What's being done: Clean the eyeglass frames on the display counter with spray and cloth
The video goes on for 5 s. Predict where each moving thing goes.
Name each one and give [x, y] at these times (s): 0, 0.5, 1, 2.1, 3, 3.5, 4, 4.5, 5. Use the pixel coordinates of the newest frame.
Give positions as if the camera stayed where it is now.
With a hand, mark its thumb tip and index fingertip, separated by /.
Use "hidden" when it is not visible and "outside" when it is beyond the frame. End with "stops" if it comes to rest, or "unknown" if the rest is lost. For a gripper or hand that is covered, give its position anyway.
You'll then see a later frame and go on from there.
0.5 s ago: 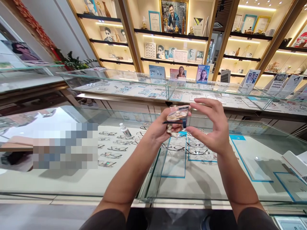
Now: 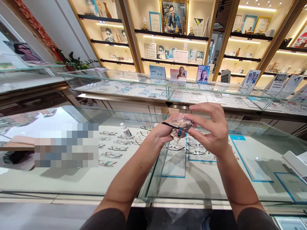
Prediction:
dark blue eyeglasses with tag: [179, 126] [173, 125] [175, 134] hidden hidden hidden hidden hidden hidden
thin black half-rim eyeglasses: hidden hidden hidden [179, 140] [177, 127] [183, 135] [185, 135] [186, 132] [187, 133]
beige cleaning cloth: [176, 133] [166, 138] [145, 120] [149, 123] [170, 132] [174, 139] [176, 143] [175, 139] [174, 134]
left hand: [189, 114]/[181, 124] [180, 121]/[174, 127] [153, 120]/[151, 121] [156, 122]/[154, 123] [181, 128]/[179, 130] [180, 135]/[181, 133] [180, 137]/[184, 135] [174, 136]/[184, 132] [184, 132]/[184, 131]
right hand: [185, 127]/[179, 118] [179, 123]/[177, 126] [177, 134]/[177, 137] [174, 135]/[177, 139] [180, 136]/[178, 128] [183, 135]/[183, 136] [186, 132]/[188, 133] stops

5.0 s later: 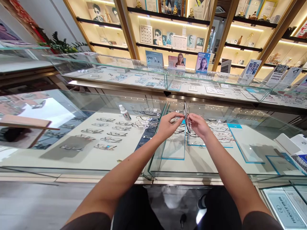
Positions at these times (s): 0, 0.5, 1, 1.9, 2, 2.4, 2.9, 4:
thin black half-rim eyeglasses: [187, 118] [185, 120] [183, 121] [188, 118] [189, 117] [189, 116] [188, 117] [207, 108]
beige cleaning cloth: [174, 119] [175, 120] [175, 121] [166, 113] [165, 111] hidden hidden [186, 131]
left hand: [183, 117]/[183, 117] [188, 125]/[183, 123] [183, 123]/[179, 124] [170, 110]/[170, 109] [169, 109]/[169, 106] [182, 121]/[187, 116] [181, 121]/[184, 122] [184, 136]/[190, 131]
right hand: [187, 115]/[188, 118] [187, 118]/[188, 121] [184, 119]/[186, 123] [192, 116]/[195, 119] [193, 115]/[195, 117] [192, 114]/[194, 116] [191, 114]/[194, 117] [208, 104]/[209, 106]

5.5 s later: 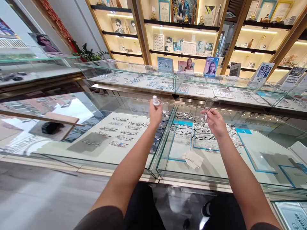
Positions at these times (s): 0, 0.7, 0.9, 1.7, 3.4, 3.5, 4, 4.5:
thin black half-rim eyeglasses: [208, 111] [191, 121] [190, 121] [194, 121] [200, 114] [201, 114] [207, 111] [206, 113]
small white spray bottle: [156, 103] [181, 117] [181, 118] [184, 124] [136, 110] [136, 111] [138, 112] [138, 112]
left hand: [162, 101]/[161, 102] [180, 111]/[183, 120] [183, 113]/[182, 122] [192, 123]/[185, 126] [144, 111]/[136, 108] [143, 112]/[133, 108] [170, 108]/[166, 109] [199, 155]/[202, 149]
right hand: [208, 112]/[209, 113] [188, 122]/[190, 124] [187, 124]/[189, 126] [193, 118]/[194, 121] [198, 114]/[201, 117] [199, 114]/[202, 116] [206, 110]/[207, 112] [204, 112]/[206, 114]

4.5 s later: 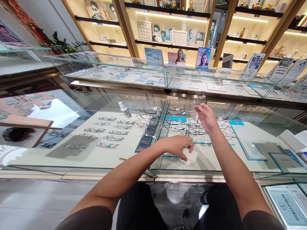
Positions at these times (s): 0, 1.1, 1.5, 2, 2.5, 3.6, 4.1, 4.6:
thin black half-rim eyeglasses: [199, 107] [193, 109] [190, 109] [188, 112] [185, 113] [187, 113] [183, 111] [182, 112]
beige cleaning cloth: [190, 155] [182, 112] [183, 120] [186, 120] [181, 120] [181, 122] [175, 114] [176, 112]
left hand: [195, 150]/[197, 144] [181, 110]/[175, 113] [187, 116]/[180, 120] [190, 121]/[190, 123] [190, 119]/[186, 121] [183, 113]/[185, 120] [170, 102]/[179, 109] [169, 101]/[178, 107]
right hand: [197, 106]/[199, 108] [190, 109]/[193, 111] [188, 112]/[190, 114] [188, 112]/[189, 114] [186, 115]/[188, 117] [185, 114]/[187, 116] [184, 116]/[185, 119] [180, 120]/[183, 122]

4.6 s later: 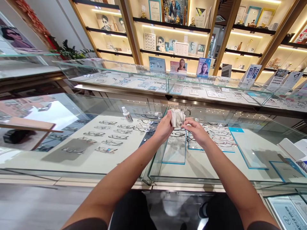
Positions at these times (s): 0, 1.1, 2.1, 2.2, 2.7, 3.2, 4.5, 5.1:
thin black half-rim eyeglasses: [183, 118] [182, 120] [185, 116] [194, 116] [201, 117] [189, 123] [184, 79] [190, 82]
beige cleaning cloth: [177, 118] [175, 120] [168, 115] [176, 122] [188, 157] stops
left hand: [171, 107]/[179, 113] [178, 114]/[180, 120] [172, 109]/[173, 113] [182, 118]/[180, 118] [194, 141]/[192, 140] [189, 127]/[184, 112] [176, 87]/[155, 65] [181, 91]/[167, 72]
right hand: [181, 126]/[183, 128] [181, 126]/[184, 128] [193, 118]/[194, 119] [198, 114]/[200, 116] [201, 116]/[202, 117] [194, 127]/[195, 128] [199, 95]/[211, 79] [208, 92]/[215, 83]

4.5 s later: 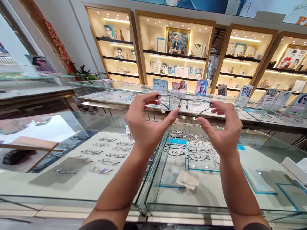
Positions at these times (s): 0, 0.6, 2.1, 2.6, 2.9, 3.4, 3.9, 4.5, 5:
thin black half-rim eyeglasses: [184, 103] [190, 106] [193, 105] [193, 106] [191, 105] [191, 105] [190, 106] [191, 104] [192, 104]
left hand: [177, 110]/[160, 93] [182, 113]/[170, 98] [183, 114]/[177, 97] [179, 109]/[174, 95] [177, 107]/[173, 94] [181, 109]/[172, 94] [184, 112]/[171, 94] [184, 109]/[172, 94] [184, 109]/[172, 94]
right hand: [198, 117]/[207, 103] [205, 114]/[211, 106] [209, 113]/[211, 106] [209, 113]/[211, 107] [206, 112]/[211, 105] stops

